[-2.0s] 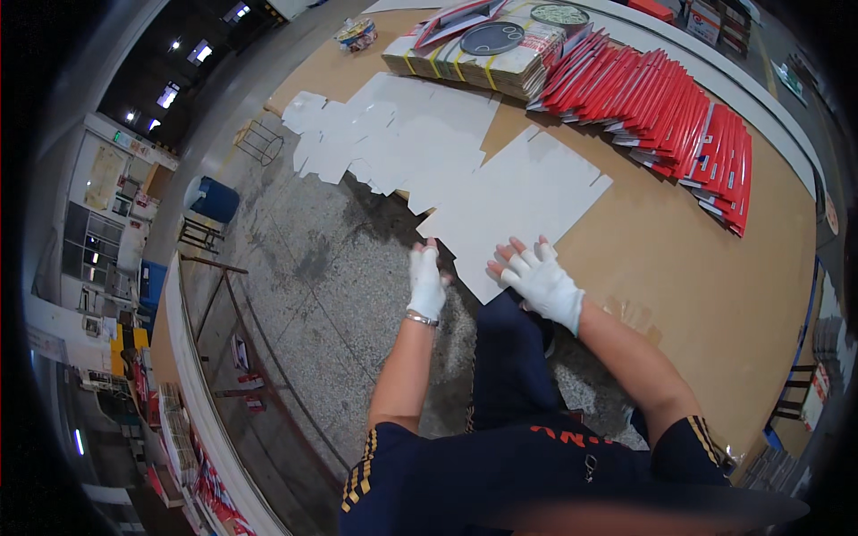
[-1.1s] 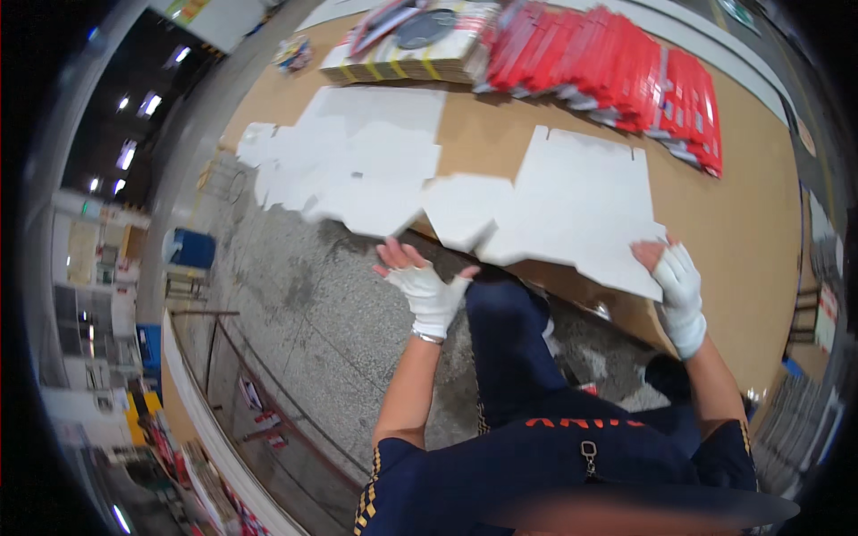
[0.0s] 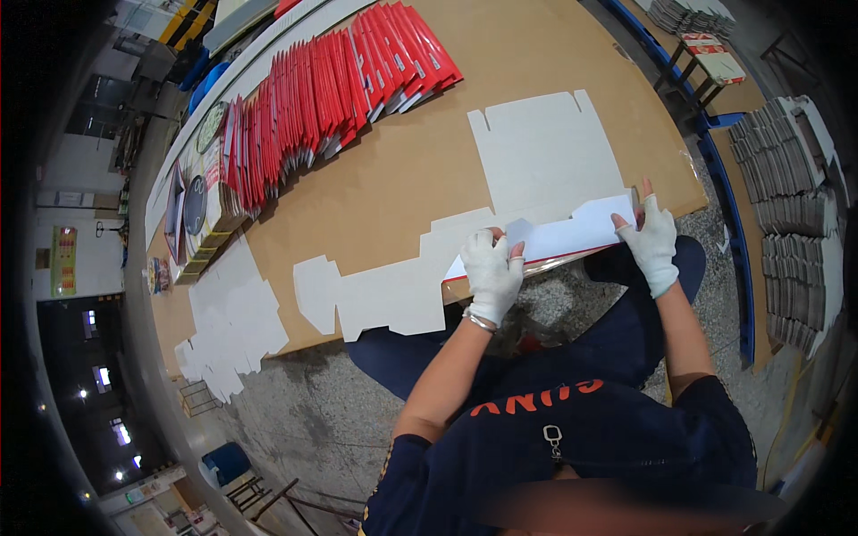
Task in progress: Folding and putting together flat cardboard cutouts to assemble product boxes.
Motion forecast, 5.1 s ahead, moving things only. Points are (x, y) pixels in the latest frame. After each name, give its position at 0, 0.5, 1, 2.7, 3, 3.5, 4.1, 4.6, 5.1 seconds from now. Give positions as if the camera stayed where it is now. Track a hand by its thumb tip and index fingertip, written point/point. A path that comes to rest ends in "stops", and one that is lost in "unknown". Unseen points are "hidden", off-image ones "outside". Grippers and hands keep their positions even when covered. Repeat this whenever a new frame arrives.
red and white carton blank: (530, 201) (587, 212) (522, 188) (529, 183) (531, 181) (524, 185) (518, 67) (471, 24) hidden
red and white carton blank: hidden hidden hidden hidden hidden hidden (228, 321) (247, 318) (249, 323)
left hand: (521, 253)/(514, 243) (581, 293)/(576, 236) (459, 322)/(458, 295) (489, 288)/(472, 242) (486, 281)/(472, 241) (482, 232)/(450, 200) (298, 336)/(284, 333) (277, 349)/(278, 356) (262, 364)/(262, 374)
right hand: (616, 223)/(647, 179) (598, 259)/(590, 270) (604, 226)/(587, 201) (538, 262)/(508, 249) (539, 266)/(510, 253) (547, 285)/(527, 266) (611, 69)/(610, 69) (505, 17)/(502, 1) (331, 283)/(293, 281)

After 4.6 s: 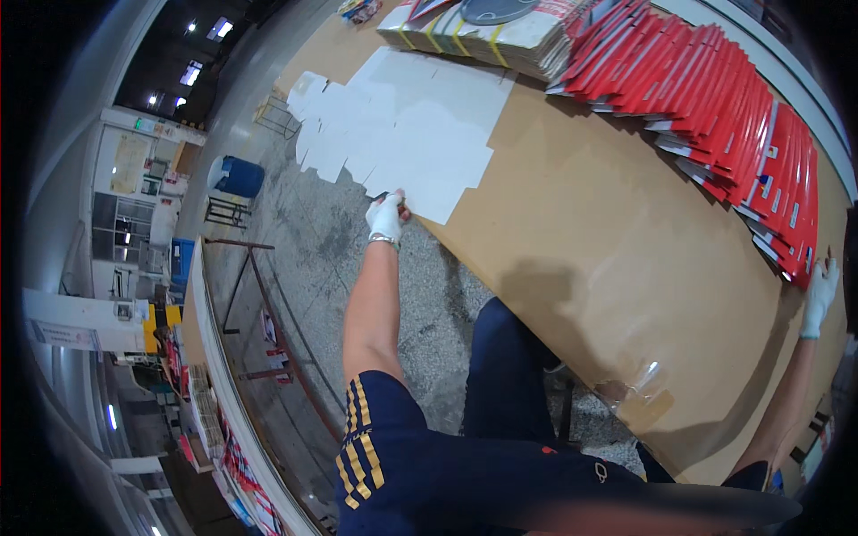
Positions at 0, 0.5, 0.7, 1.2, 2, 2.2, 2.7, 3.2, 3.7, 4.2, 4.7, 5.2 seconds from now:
red and white carton blank: (409, 138) (404, 143) (391, 141) (411, 144) (395, 140) (401, 140) (408, 140) (439, 206) (660, 414) (695, 440) (709, 431) (728, 486)
left hand: (397, 188)/(389, 192) (368, 182)/(354, 186) (352, 175)/(353, 169) (327, 169)/(337, 171) (330, 153)/(321, 141) (353, 139)/(347, 118) (335, 132)/(341, 136) (326, 170)/(337, 155) (563, 371)/(605, 345) (629, 381)/(643, 369) (647, 417)/(676, 398) (627, 470)/(680, 443)
right hand: (820, 257)/(830, 247) (542, 242)/(522, 198) (465, 218)/(426, 172) (453, 233)/(449, 184) (448, 232)/(446, 186) (453, 226)/(446, 186) (457, 249)/(444, 205) (535, 304)/(515, 267) (664, 490)/(663, 472) (662, 493)/(681, 485) (682, 477)/(701, 488) (685, 476)/(699, 469)

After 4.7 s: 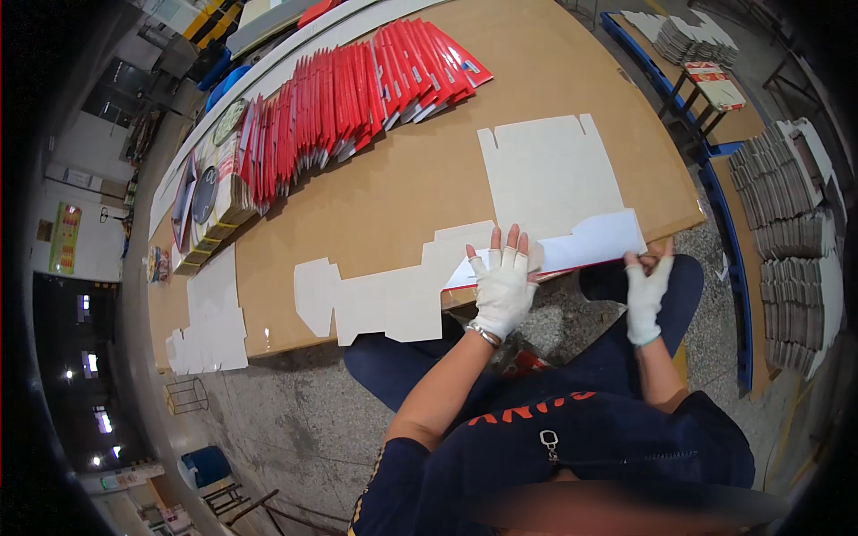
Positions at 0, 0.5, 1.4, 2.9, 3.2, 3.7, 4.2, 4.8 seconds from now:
red and white carton blank: (543, 214) (634, 196) (533, 194) (530, 197) (532, 199) (576, 172) (494, 47) (489, 42)
stack of white carton blanks: (210, 319) (210, 319) (210, 319) (210, 319) (210, 319) (210, 319) (210, 319) (231, 323)
left hand: (528, 275)/(520, 240) (577, 313)/(569, 248) (487, 292)/(449, 248) (484, 290)/(473, 253) (489, 272)/(469, 235) (545, 298)/(513, 249) (296, 376)/(276, 375) (228, 364)/(237, 367)
right hand: (624, 255)/(654, 235) (626, 251)/(629, 234) (578, 266)/(554, 239) (544, 278)/(516, 262) (547, 286)/(521, 265) (642, 239)/(638, 235) (503, 47)/(504, 48) (601, 99)/(597, 89)

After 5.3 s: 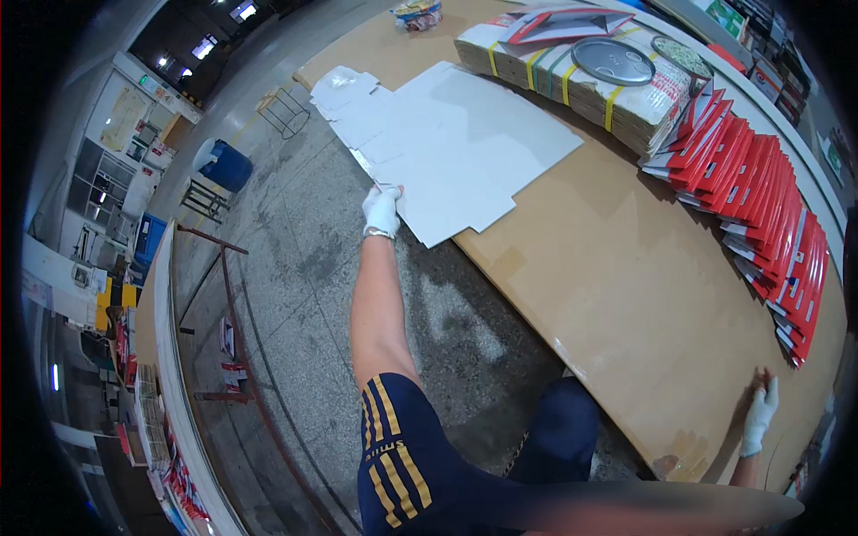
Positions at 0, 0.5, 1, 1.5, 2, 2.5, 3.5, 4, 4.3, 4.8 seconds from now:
red and white carton blank: (449, 154) (460, 157) (501, 239) (542, 288) (687, 390) (718, 484) (710, 515) (737, 474) (741, 482) (739, 483)
stack of white carton blanks: (446, 157) (458, 161) (502, 237) (530, 261) (533, 242) stops
left hand: (399, 186)/(392, 177) (391, 168)/(388, 168) (440, 255)/(435, 246) (520, 386)/(515, 371) (558, 390)/(524, 340) (646, 460)/(655, 452) (652, 522)/(695, 509) (622, 518)/(659, 489) (630, 459)/(645, 461) (666, 477)/(698, 454)
right hand: (761, 385)/(765, 370) (747, 384)/(751, 366) (615, 418)/(615, 387) (560, 393)/(556, 380) (699, 468)/(710, 464) outside (669, 520)/(669, 509) (700, 519)/(718, 508) (697, 518)/(712, 503) (674, 515)/(696, 493)

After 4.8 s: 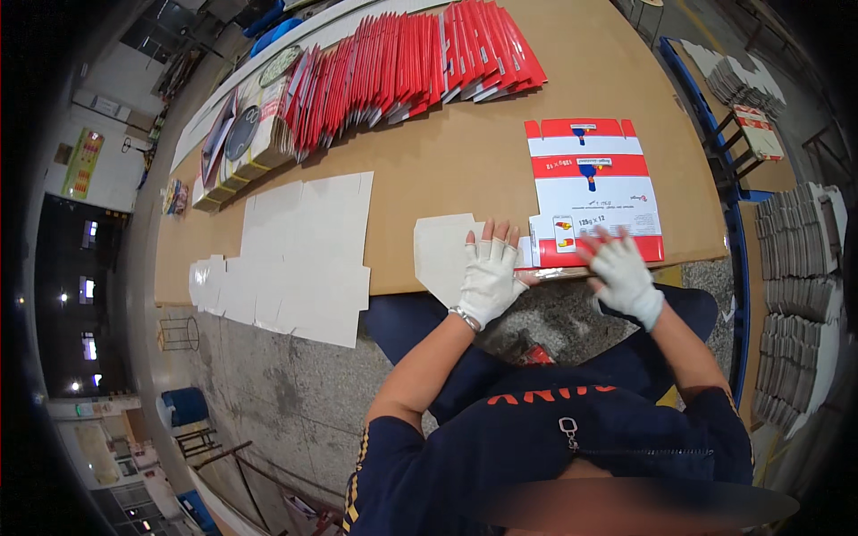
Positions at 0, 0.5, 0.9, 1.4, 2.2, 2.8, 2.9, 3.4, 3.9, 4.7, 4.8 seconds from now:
red and white carton blank: (590, 198) (587, 200) (594, 199) (598, 200) (627, 210) (575, 57) (540, 55) (540, 47) hidden hidden hidden
red and white carton blank: (298, 261) (298, 261) (298, 261) (298, 261) (298, 261) (298, 261) (298, 261) (299, 244) (419, 202) (585, 226) (588, 225)
left hand: (528, 271)/(520, 231) (457, 269)/(381, 254) (494, 252)/(481, 219) (529, 273)/(525, 231) (582, 277)/(561, 241) (364, 342)/(325, 315) (358, 345)/(332, 318) (347, 340)/(320, 316) (434, 324)/(402, 298) (496, 271)/(504, 252) (501, 272)/(507, 254)
right hand: (598, 280)/(581, 249) (580, 287)/(568, 256) (591, 270)/(568, 249) (586, 276)/(565, 257) (601, 304)/(597, 290) (614, 76)/(608, 72) (558, 69)/(555, 66) (345, 312)/(336, 305) (499, 231)/(486, 222) (672, 286)/(665, 276) (672, 286)/(666, 277)

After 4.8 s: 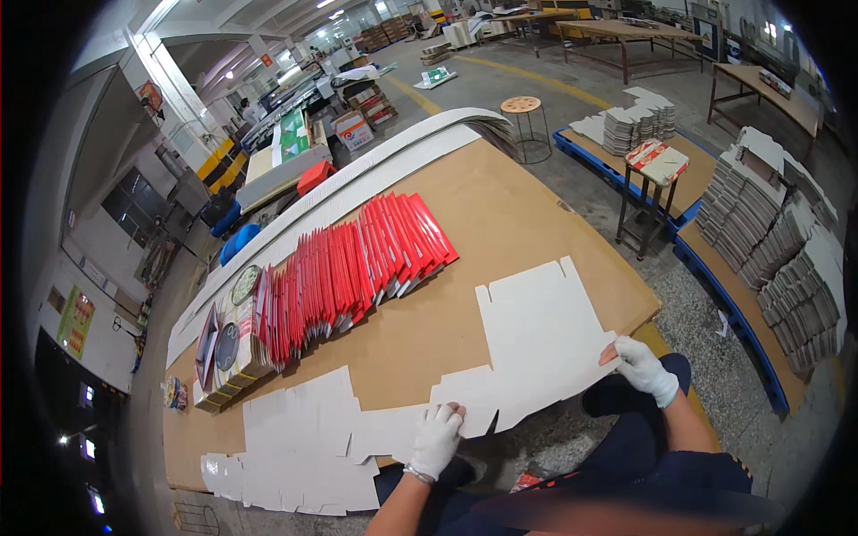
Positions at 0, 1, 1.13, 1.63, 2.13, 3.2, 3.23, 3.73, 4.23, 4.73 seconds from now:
red and white carton blank: (526, 359) (552, 336) (572, 342) (518, 329) (533, 309) (533, 331) (533, 331) (531, 327) (531, 331) (551, 323)
left hand: (462, 427)/(462, 412) (559, 392)/(550, 356) (576, 406)/(568, 360) (523, 447)/(506, 407) (457, 414)/(451, 410) (449, 403)/(418, 387) (456, 405)/(428, 383) (496, 408)/(480, 376) (499, 405)/(483, 374) (541, 410)/(518, 380)
right hand: (619, 368)/(607, 366) (578, 391)/(581, 373) (572, 384)/(566, 379) (576, 358)/(563, 339) (586, 350)/(578, 327) (549, 399)/(525, 381) (550, 397)/(525, 381) (537, 396)/(515, 387) (538, 410)/(518, 389) (582, 395)/(575, 382)

